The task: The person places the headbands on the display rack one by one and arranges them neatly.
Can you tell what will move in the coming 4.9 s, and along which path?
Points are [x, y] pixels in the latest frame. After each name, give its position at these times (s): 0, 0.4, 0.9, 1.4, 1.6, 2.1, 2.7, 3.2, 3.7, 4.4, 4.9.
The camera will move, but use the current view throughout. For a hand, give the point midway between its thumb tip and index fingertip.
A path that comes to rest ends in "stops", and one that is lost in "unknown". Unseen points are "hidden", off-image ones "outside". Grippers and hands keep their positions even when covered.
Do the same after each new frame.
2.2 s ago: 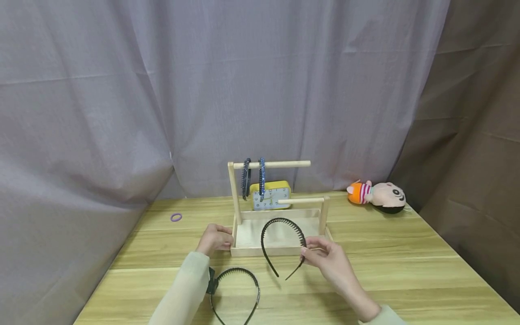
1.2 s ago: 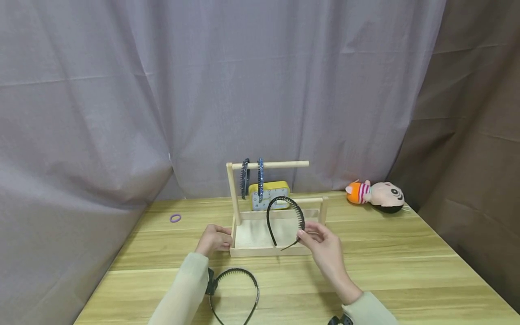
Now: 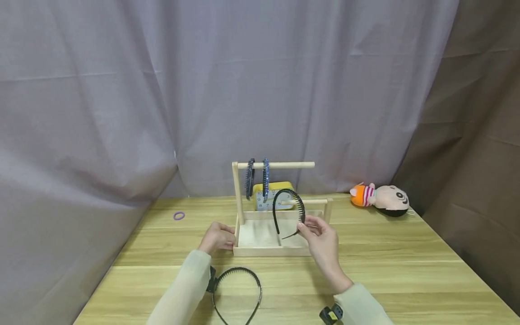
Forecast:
black toothed headband: [288, 212] [292, 211] [298, 212] [303, 211] [305, 211] [312, 211] [316, 213] [320, 215] [321, 216] [323, 216] [319, 213]
right hand: [309, 220] [312, 221] [316, 221] [321, 220] [323, 220] [329, 221] [333, 222] [335, 223] [335, 223] [335, 222] [340, 224]

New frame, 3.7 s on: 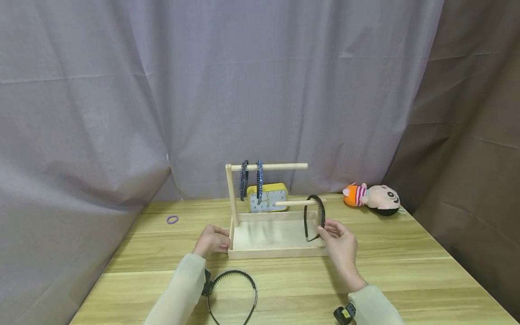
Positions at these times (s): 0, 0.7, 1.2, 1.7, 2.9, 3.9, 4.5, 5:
right hand: [329, 224] [328, 223] [334, 224] [331, 229] [295, 260] [269, 277] [264, 286] [266, 285]

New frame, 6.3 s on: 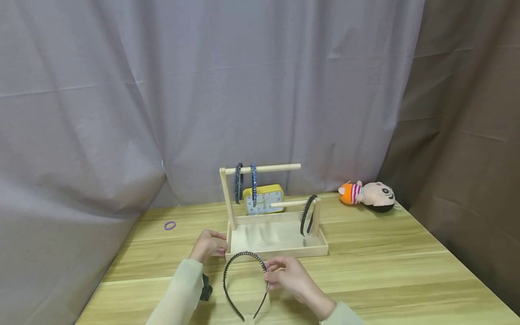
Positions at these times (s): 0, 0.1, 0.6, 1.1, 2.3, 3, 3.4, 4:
black headband with silver trim: [245, 283] [246, 281] [250, 266] [256, 253] [266, 235] [269, 227] [272, 224] [276, 222]
right hand: [272, 271] [273, 268] [277, 256] [282, 246] [288, 231] [290, 224] [293, 222] [295, 222]

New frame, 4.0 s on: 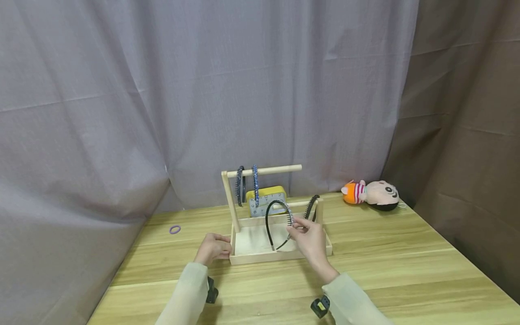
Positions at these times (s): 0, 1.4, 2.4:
black headband with silver trim: [279, 224] [291, 220] [292, 221]

